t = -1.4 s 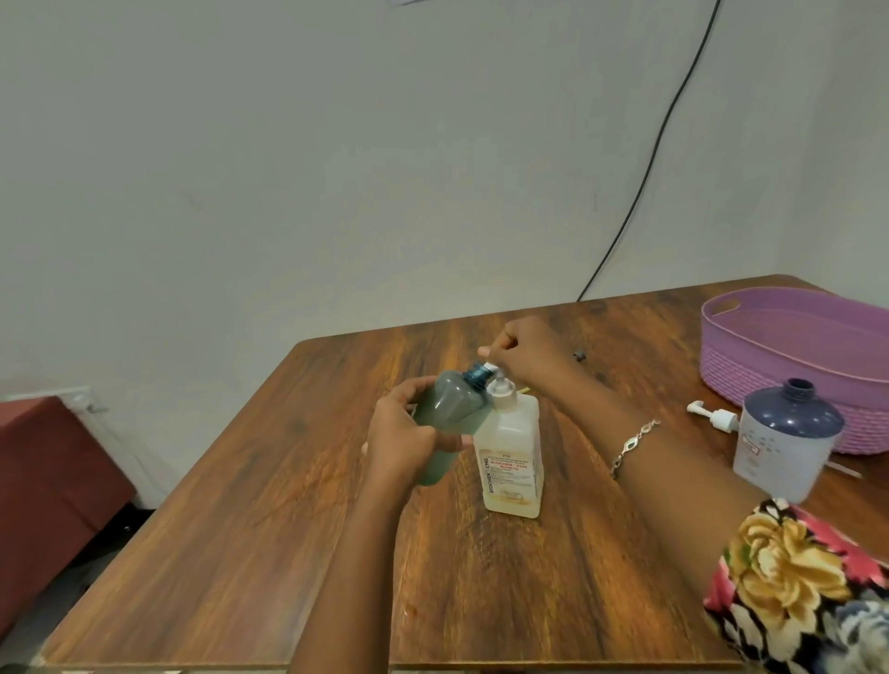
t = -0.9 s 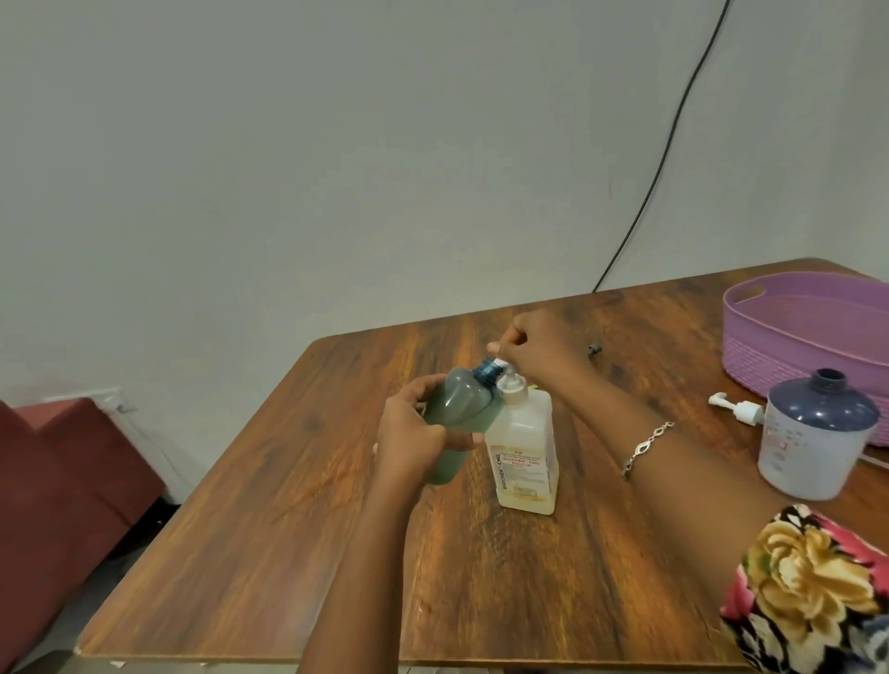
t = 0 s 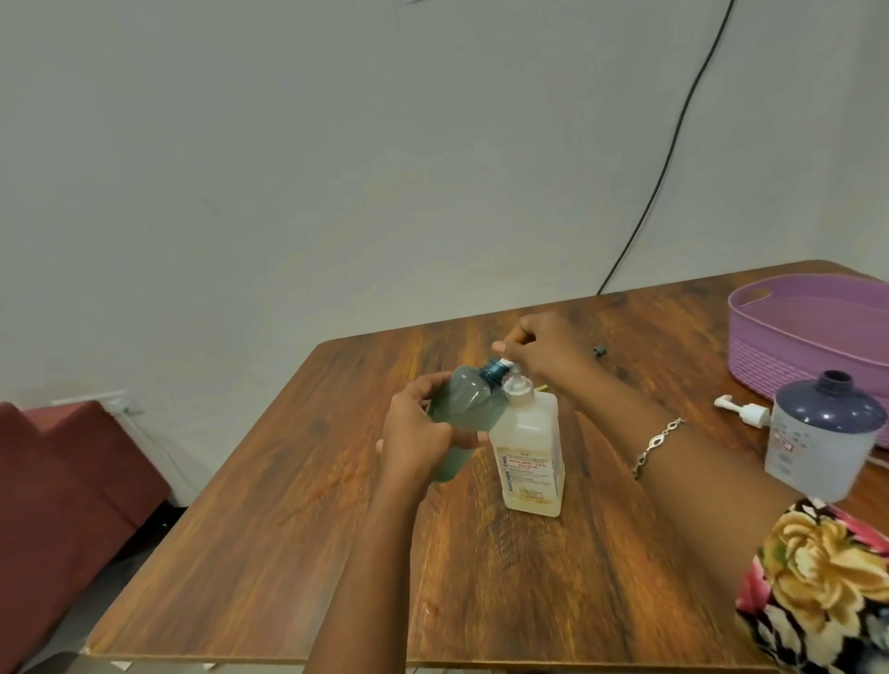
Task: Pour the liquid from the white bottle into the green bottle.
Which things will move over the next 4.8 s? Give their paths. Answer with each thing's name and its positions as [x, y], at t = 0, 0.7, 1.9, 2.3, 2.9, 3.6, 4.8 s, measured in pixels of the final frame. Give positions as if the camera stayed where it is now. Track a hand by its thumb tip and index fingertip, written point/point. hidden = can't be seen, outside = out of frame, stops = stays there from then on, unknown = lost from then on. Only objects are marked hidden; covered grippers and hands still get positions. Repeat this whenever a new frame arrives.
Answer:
left hand: [491, 438]/[459, 373] [489, 449]/[459, 382] [491, 430]/[455, 367] [491, 429]/[450, 368] [489, 419]/[449, 360] [488, 436]/[452, 376] [483, 434]/[454, 376]

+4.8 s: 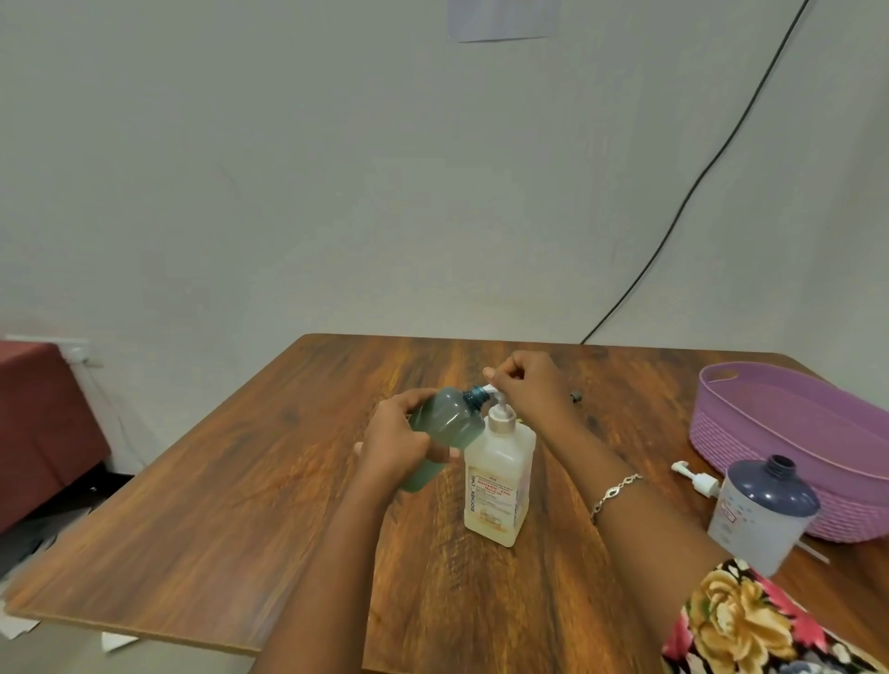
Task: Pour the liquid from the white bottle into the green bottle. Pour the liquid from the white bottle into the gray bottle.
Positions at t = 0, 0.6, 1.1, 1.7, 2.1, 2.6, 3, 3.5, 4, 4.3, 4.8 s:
green translucent bottle: [440, 431] [445, 433] [443, 434] [442, 437] [440, 436] [442, 435] [439, 443] [431, 449] [391, 452] [359, 456] [351, 470]
left hand: [459, 453]/[442, 392] [462, 454]/[449, 393] [461, 457]/[449, 396] [461, 460]/[450, 398] [456, 458]/[445, 397] [462, 457]/[450, 395] [454, 465]/[445, 403] [444, 475]/[427, 411] [396, 482]/[379, 417] [358, 483]/[347, 424] [350, 486]/[340, 437]
right hand: [485, 364]/[496, 383] [486, 371]/[497, 388] [485, 371]/[496, 390] [483, 375]/[497, 391] [483, 370]/[496, 388] [478, 374]/[494, 386] [480, 367]/[491, 380] [497, 374]/[496, 370] [371, 453]/[398, 396] [336, 460]/[360, 409] [325, 470]/[349, 425]

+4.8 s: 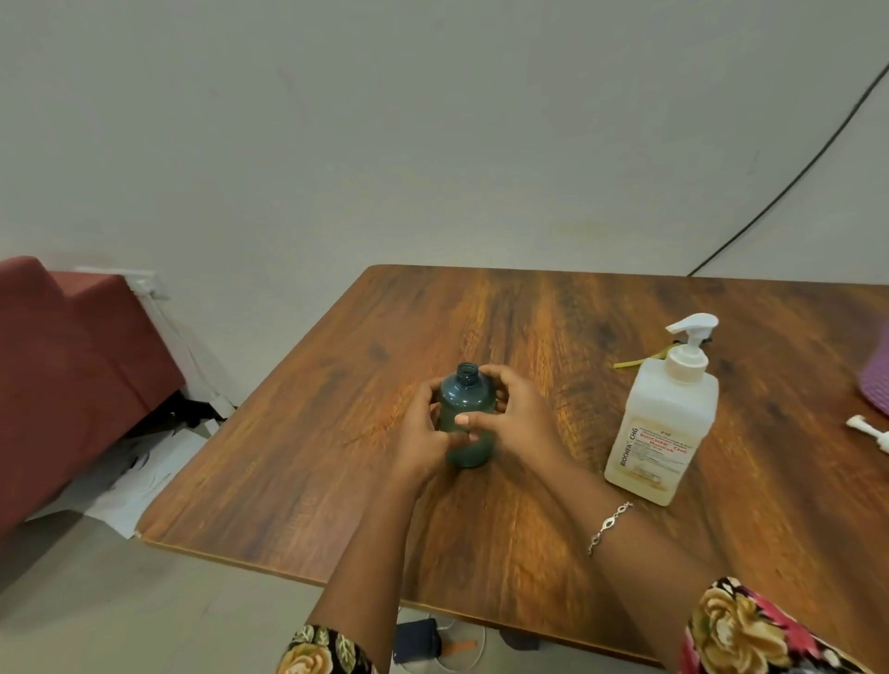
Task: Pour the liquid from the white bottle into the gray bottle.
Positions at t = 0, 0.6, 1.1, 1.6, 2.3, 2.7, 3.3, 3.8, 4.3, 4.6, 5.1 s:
gray bottle with dark blue top: outside outside outside outside outside outside [874, 463] [786, 453] [738, 462] [741, 458] [740, 451]
left hand: [479, 435]/[460, 380] [469, 434]/[424, 370] [653, 483]/[603, 411] outside/[867, 440] outside outside outside [701, 307]/[729, 314] [691, 319]/[734, 319] [692, 317]/[732, 312] [672, 289]/[716, 297]
right hand: [451, 417]/[470, 367] [455, 422]/[482, 366] [636, 471]/[620, 434] outside/[874, 490] outside outside [878, 470]/outside [794, 469]/[841, 392] [740, 474]/[790, 401] [739, 469]/[790, 396] [741, 463]/[787, 388]

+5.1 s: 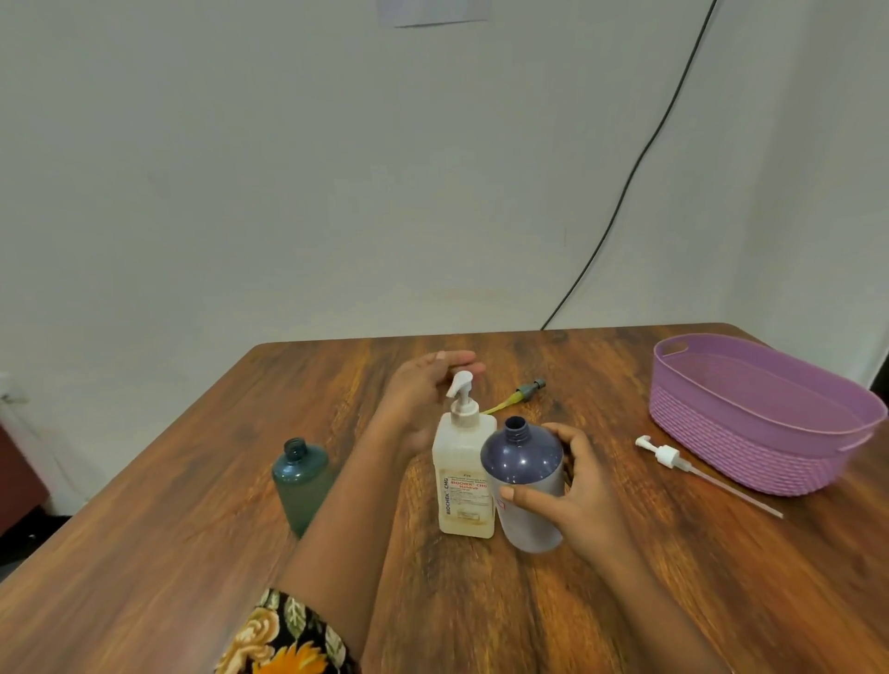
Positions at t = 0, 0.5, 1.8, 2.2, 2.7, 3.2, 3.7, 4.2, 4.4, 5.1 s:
gray bottle with dark blue top: [524, 484] [526, 477] [525, 430] [527, 429] [523, 429] [523, 423] stops
white pump bottle: [464, 470] [464, 470] [481, 496] stops
left hand: [444, 356]/[476, 359] [467, 379]/[480, 368] [469, 429]/[473, 382] [470, 445]/[485, 387] [455, 454]/[473, 392] [497, 475]/[476, 383] [514, 479]/[475, 399] [528, 456]/[476, 397] [530, 443]/[476, 385] [532, 454]/[477, 395]
right hand: [495, 496]/[531, 427] [497, 486]/[534, 419] [486, 434]/[523, 379] [491, 439]/[528, 381] [486, 440]/[525, 381] [489, 433]/[522, 386] [491, 437]/[520, 381] stops

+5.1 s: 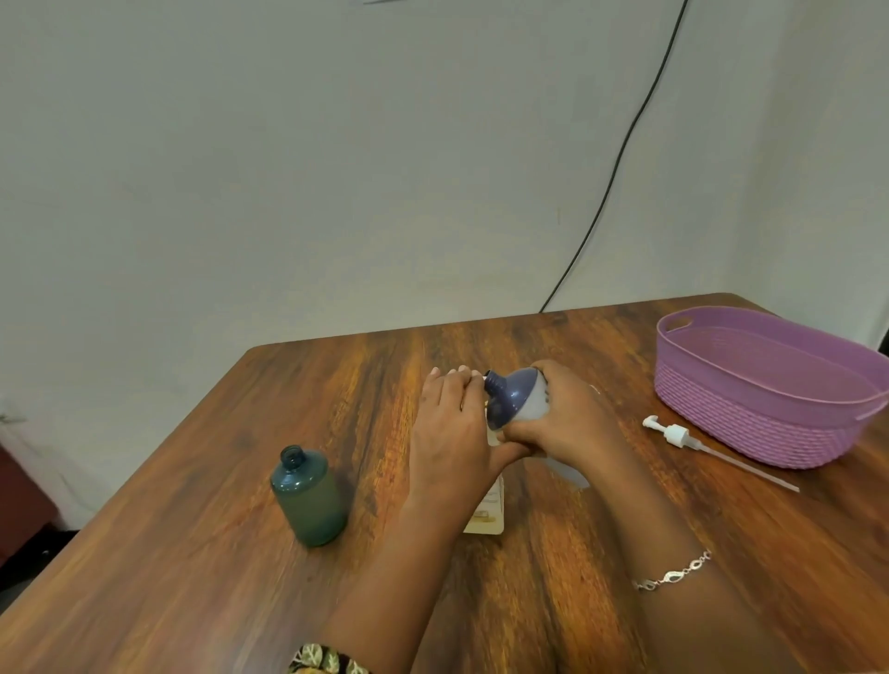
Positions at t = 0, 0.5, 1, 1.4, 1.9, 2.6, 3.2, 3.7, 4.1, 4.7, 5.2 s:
left hand: [536, 447]/[476, 388] [536, 441]/[475, 388] [536, 435]/[474, 384] [533, 438]/[476, 387] [534, 439]/[474, 384] [533, 438]/[476, 382] [539, 441]/[477, 390] [535, 444]/[476, 382] [537, 451]/[475, 391] [518, 454]/[469, 386] [525, 450]/[472, 387]

